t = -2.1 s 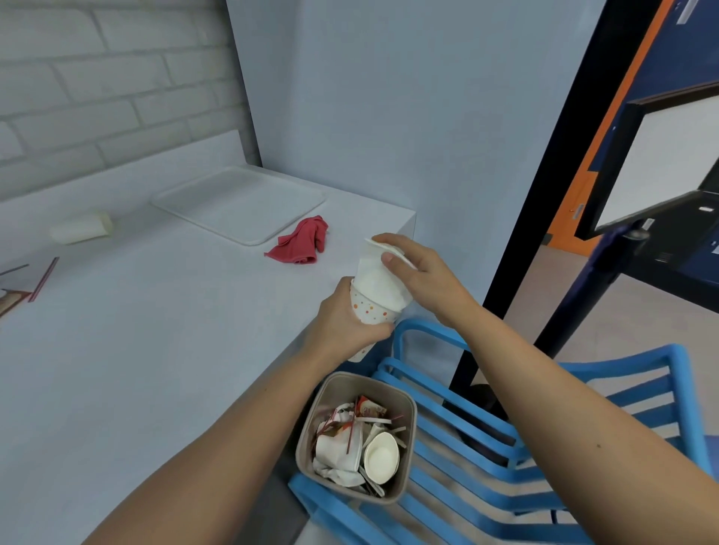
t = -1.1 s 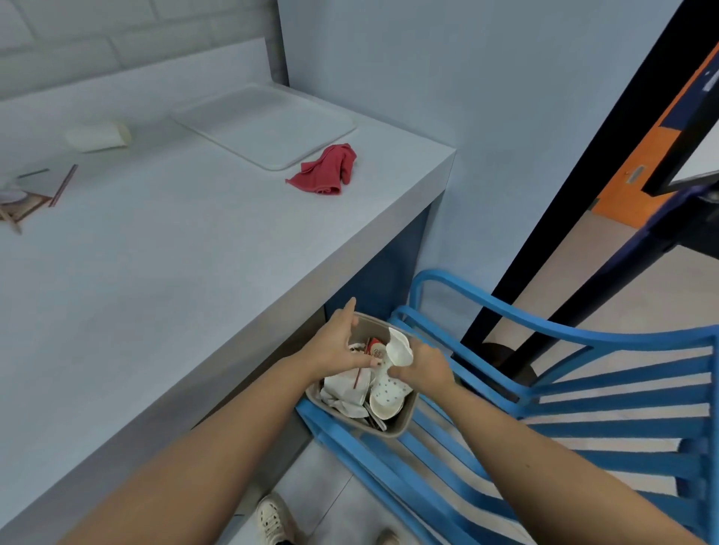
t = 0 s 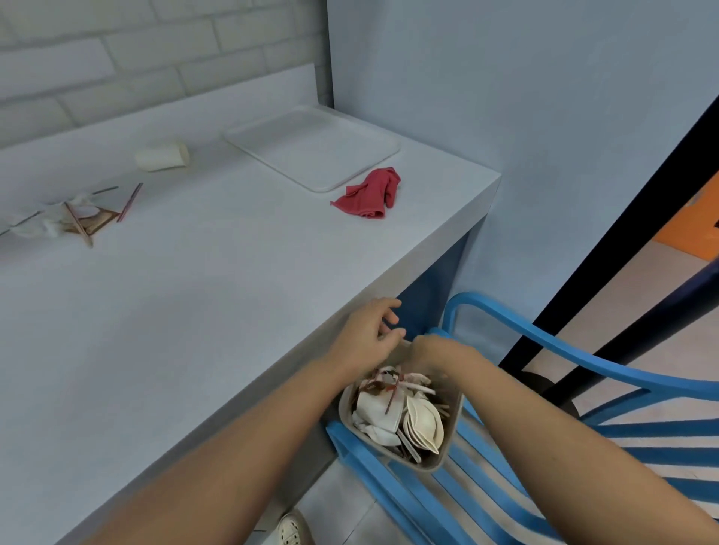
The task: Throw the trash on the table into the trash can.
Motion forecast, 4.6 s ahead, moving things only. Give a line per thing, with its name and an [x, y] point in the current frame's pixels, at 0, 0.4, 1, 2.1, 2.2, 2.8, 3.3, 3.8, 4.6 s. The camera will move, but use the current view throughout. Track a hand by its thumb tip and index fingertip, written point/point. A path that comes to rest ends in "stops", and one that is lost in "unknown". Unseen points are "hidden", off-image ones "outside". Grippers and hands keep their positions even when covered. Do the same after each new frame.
crumpled white tissue with plastic spoon: [43, 220] [43, 220] [43, 220] [66, 203] [57, 183] outside [73, 156] [275, 177] [383, 403]
bunch of red-striped stirrers: [129, 202] [129, 202] [129, 202] [109, 186] [131, 195] [136, 201] [192, 204] [328, 191] [436, 366]
left hand: [402, 326]/[400, 298] [305, 224]/[311, 230] [81, 220]/[94, 227] [50, 204]/[62, 196] [36, 192]/[50, 186] outside [69, 161]/[87, 160] [272, 172]/[289, 173] [374, 384]/[375, 386]
right hand: [397, 369]/[416, 367] [321, 276]/[347, 274] [158, 222]/[164, 230] [112, 195]/[117, 195] [118, 186]/[132, 189] [142, 207]/[149, 211] [197, 207]/[193, 211] [323, 204]/[314, 208] [445, 388]/[445, 389]

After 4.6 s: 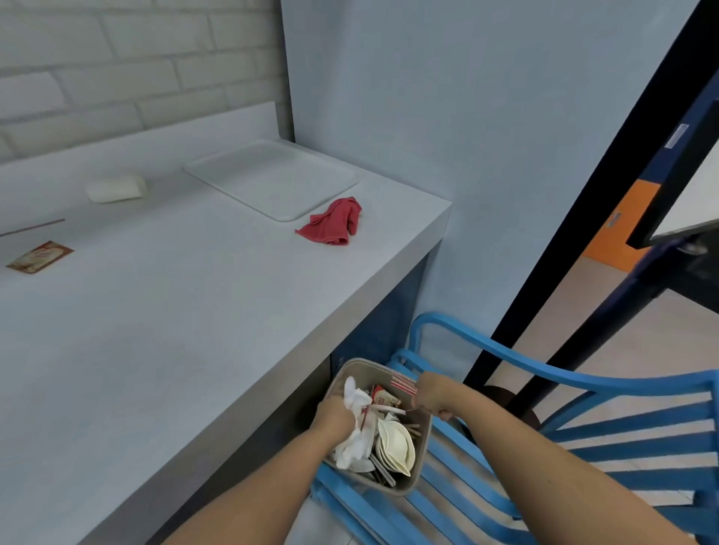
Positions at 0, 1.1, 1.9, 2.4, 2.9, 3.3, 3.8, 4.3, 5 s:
thin red stirrer: [31, 227] [31, 227] [31, 227] [31, 227] [31, 227] outside [13, 242] [10, 243] [97, 211]
red and cream sachet: [39, 257] [39, 257] [39, 257] [35, 263] [39, 271] [35, 249] [43, 248] [54, 274] [134, 248]
clear round plastic lid: outside outside outside outside outside outside outside outside [10, 213]
left hand: [345, 409]/[346, 411] [242, 264]/[252, 271] outside outside outside outside outside outside outside
right hand: [415, 406]/[414, 407] [271, 288]/[269, 296] [60, 268]/[66, 276] [6, 256]/[41, 221] [15, 255]/[22, 260] [14, 228]/[14, 225] [31, 240]/[23, 236] [31, 251]/[32, 242] [114, 220]/[115, 231]

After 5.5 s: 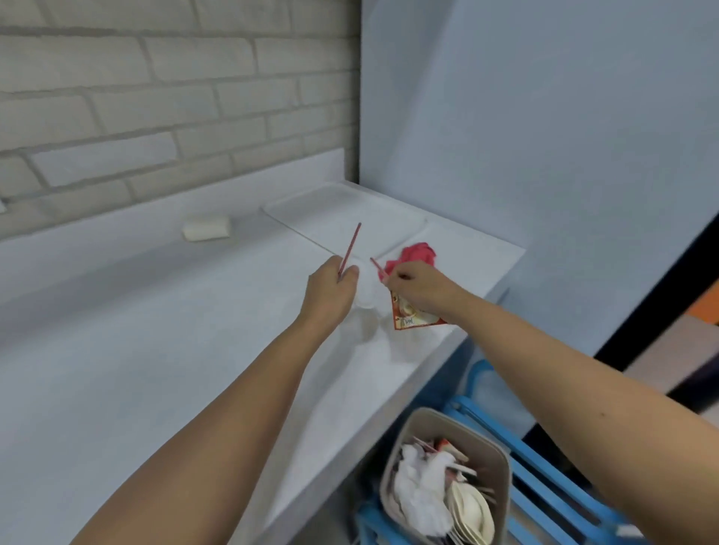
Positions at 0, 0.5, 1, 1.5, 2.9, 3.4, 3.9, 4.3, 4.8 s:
thin red stirrer: [349, 249] [462, 404] hidden hidden hidden hidden hidden hidden hidden
thin red stirrer: [380, 267] [492, 416] hidden hidden hidden hidden hidden hidden hidden
red and cream sachet: [413, 314] [518, 455] [474, 464] [452, 453] stops
clear round plastic lid: [349, 283] [462, 450] [432, 472] [406, 491] stops
plain white paper cup: [207, 228] [207, 228] [207, 228] [207, 228] [207, 228] [207, 228] [201, 231] [253, 231] [348, 268]
left hand: [350, 261]/[354, 268] [462, 430]/[458, 425] [434, 476]/[421, 478] [428, 442]/[420, 467] [194, 260]/[181, 233] [196, 255]/[172, 228] [195, 250]/[168, 221] [238, 230]/[213, 196] [320, 250]/[322, 250]
right hand: [385, 276]/[401, 292] [497, 426]/[509, 443] [462, 430]/[471, 452] [466, 435]/[465, 437] [237, 265]/[240, 269] [213, 233]/[233, 225] [221, 229]/[223, 226] [243, 204]/[245, 208] [340, 234]/[338, 235]

